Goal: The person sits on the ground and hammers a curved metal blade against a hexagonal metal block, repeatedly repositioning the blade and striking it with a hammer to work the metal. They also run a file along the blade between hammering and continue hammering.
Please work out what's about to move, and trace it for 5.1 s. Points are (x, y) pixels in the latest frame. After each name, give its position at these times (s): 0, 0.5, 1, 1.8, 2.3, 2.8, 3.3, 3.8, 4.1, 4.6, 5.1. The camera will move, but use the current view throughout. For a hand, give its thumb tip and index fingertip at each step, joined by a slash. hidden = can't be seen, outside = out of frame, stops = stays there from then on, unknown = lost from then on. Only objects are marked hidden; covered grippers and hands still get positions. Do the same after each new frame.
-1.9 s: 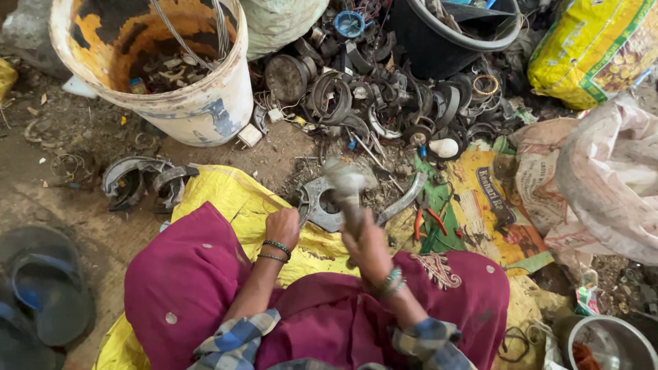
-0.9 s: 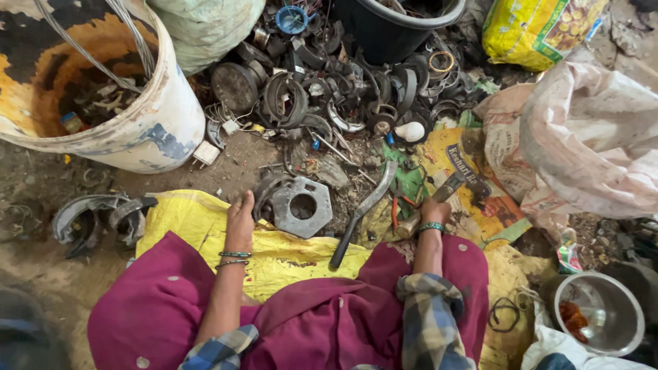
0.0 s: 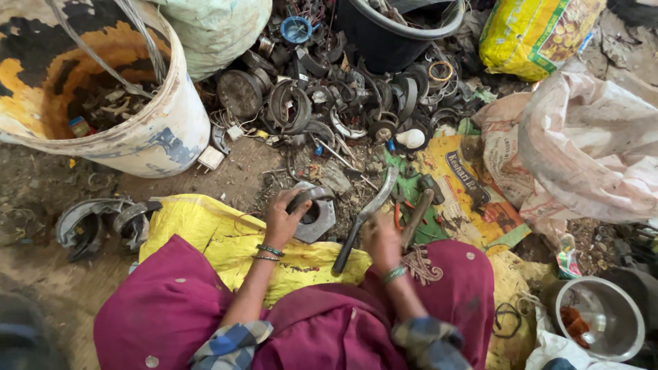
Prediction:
long curved blade with black handle: (364, 215) (364, 214) (366, 212) (361, 207) (332, 213) (330, 214) (475, 210) (424, 154) (328, 195) (503, 226) (423, 157)
left hand: (310, 203)/(301, 190) (303, 215)/(297, 196) stops
right hand: (367, 223)/(367, 216) (340, 239)/(355, 232) (344, 236)/(359, 232) (352, 249)/(358, 234) (344, 265)/(351, 249) (340, 267)/(348, 243) (415, 234)/(419, 218) (401, 226)/(395, 216) (354, 243)/(357, 237) (456, 237)/(433, 229) (410, 223)/(405, 220)

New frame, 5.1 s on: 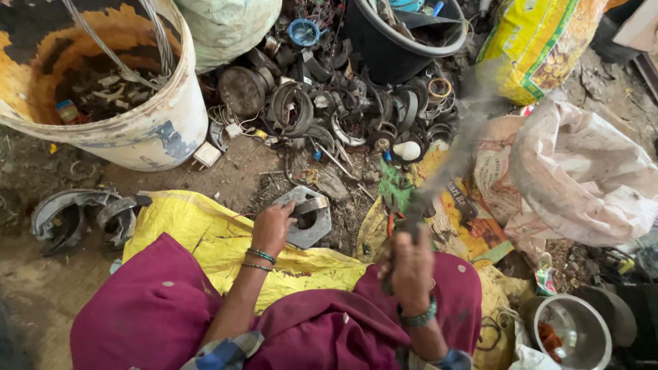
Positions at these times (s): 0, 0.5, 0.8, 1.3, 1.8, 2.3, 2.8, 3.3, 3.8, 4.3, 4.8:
long curved blade with black handle: (444, 175) (365, 194) (546, 254) (448, 174) (368, 193) (365, 196) (344, 210) (340, 219) (344, 218) (344, 216) (347, 207)
dark curved metal ring piece: (308, 206) (310, 205) (311, 205) (310, 204) (312, 209) (313, 210) (310, 207) (316, 208) (283, 200) (276, 196) (282, 193)
left hand: (295, 220)/(294, 201) (299, 216)/(298, 201) (299, 221)/(296, 203) (298, 218)/(296, 200) (299, 218)/(302, 204) (300, 223)/(299, 206) (307, 233)/(304, 208) (318, 224)/(304, 196) (290, 196)/(284, 187) (273, 189)/(259, 193) (272, 186)/(273, 197)
right hand: (404, 234)/(398, 230) (362, 252)/(361, 253) (451, 262)/(436, 247) (404, 232)/(395, 230) (362, 244)/(364, 246) (353, 253)/(358, 245) (338, 257)/(340, 263) (334, 258)/(339, 264) (338, 258)/(342, 264) (337, 259)/(343, 264) (342, 259)/(348, 262)

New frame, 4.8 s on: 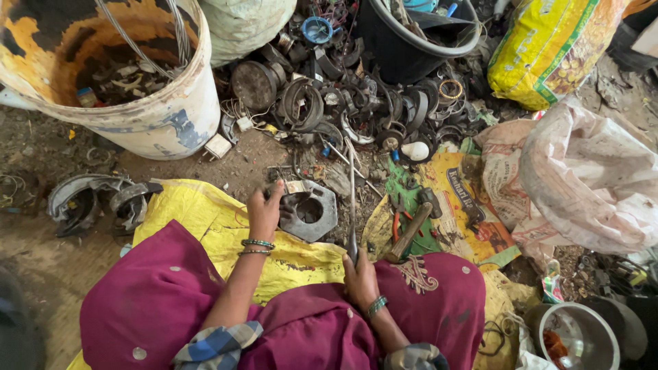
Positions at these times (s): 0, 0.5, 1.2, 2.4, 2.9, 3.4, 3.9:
long curved blade with black handle: (353, 206) (318, 212) (329, 192) (353, 181) (319, 196) (325, 211) (335, 193)
right hand: (346, 257)/(352, 260) (326, 267)/(331, 271) (334, 258)/(336, 262) (344, 252)/(342, 255) (325, 253)/(329, 259) (325, 253)/(326, 256) (322, 244)/(324, 252)

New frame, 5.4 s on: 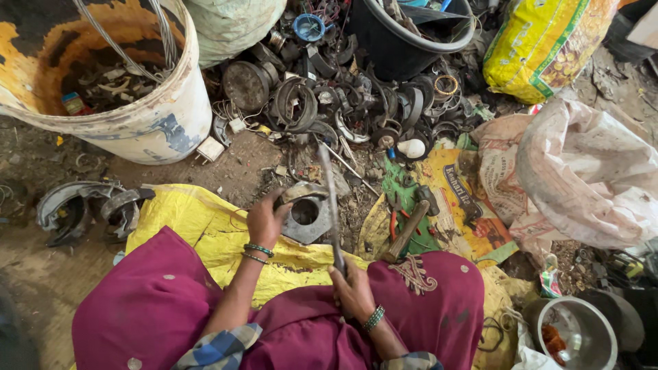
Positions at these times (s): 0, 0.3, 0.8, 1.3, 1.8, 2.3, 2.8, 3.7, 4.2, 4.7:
long curved blade with black handle: (333, 213) (393, 198) (334, 214) (520, 229) (513, 215) (393, 189) (338, 206) (545, 266) (459, 190) (370, 189)
dark curved metal ring piece: (302, 192) (307, 202) (302, 200) (308, 204) (309, 210) stops
left hand: (292, 203)/(283, 189) (292, 213)/(287, 196) (284, 203)/(289, 209) (290, 216)/(288, 203) (287, 216)/(291, 205) (284, 216)/(288, 205) (285, 216)/(288, 218) (290, 218)/(292, 214) (287, 218)/(289, 218) (290, 216)/(291, 213)
right hand: (331, 267)/(335, 270) (363, 248)/(362, 247) (331, 261)/(337, 263) (408, 247)/(400, 239) (420, 246)/(413, 238) (376, 245)/(369, 245) (339, 259)/(343, 260) (427, 262)/(420, 253) (408, 243)/(394, 242) (363, 253)/(365, 251)

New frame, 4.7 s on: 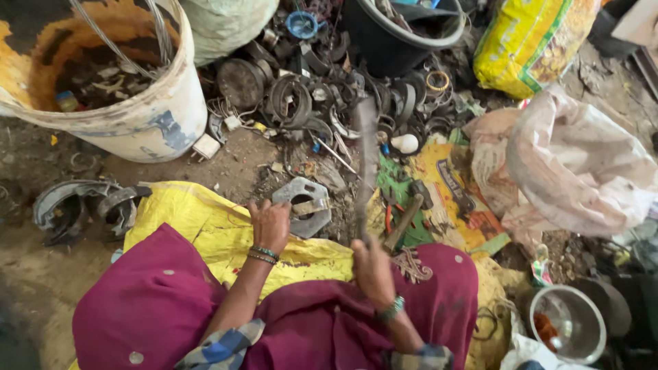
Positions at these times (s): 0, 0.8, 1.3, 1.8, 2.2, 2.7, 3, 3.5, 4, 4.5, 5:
long curved blade with black handle: (365, 185) (541, 245) (463, 183) (359, 188) (336, 202) (485, 198) (366, 203) (338, 214) (416, 209) (527, 235) (498, 195)
right hand: (360, 248)/(361, 246) (428, 248)/(420, 243) (405, 230)/(401, 230) (355, 248)/(359, 245) (347, 244)/(348, 247) (390, 241)/(384, 240) (357, 246)/(358, 253) (338, 254)/(347, 255) (365, 240)/(363, 238) (419, 255)/(408, 247) (414, 239)/(402, 230)

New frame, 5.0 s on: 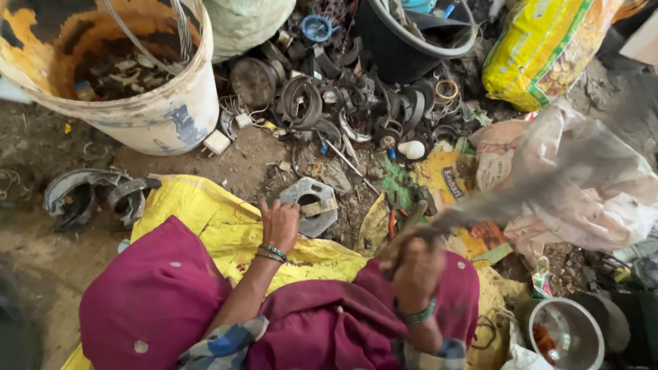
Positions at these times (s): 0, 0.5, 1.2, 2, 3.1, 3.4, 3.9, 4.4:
long curved blade with black handle: (504, 203) (373, 190) (424, 190) (519, 273) (452, 194) (336, 212) (420, 210) (349, 208)
right hand: (417, 244)/(405, 234) (365, 244)/(361, 249) (390, 248)/(383, 246) (408, 251)/(396, 252) (398, 249)/(387, 248) (343, 254)/(343, 262) (373, 254)/(367, 252) (340, 258)/(344, 267)

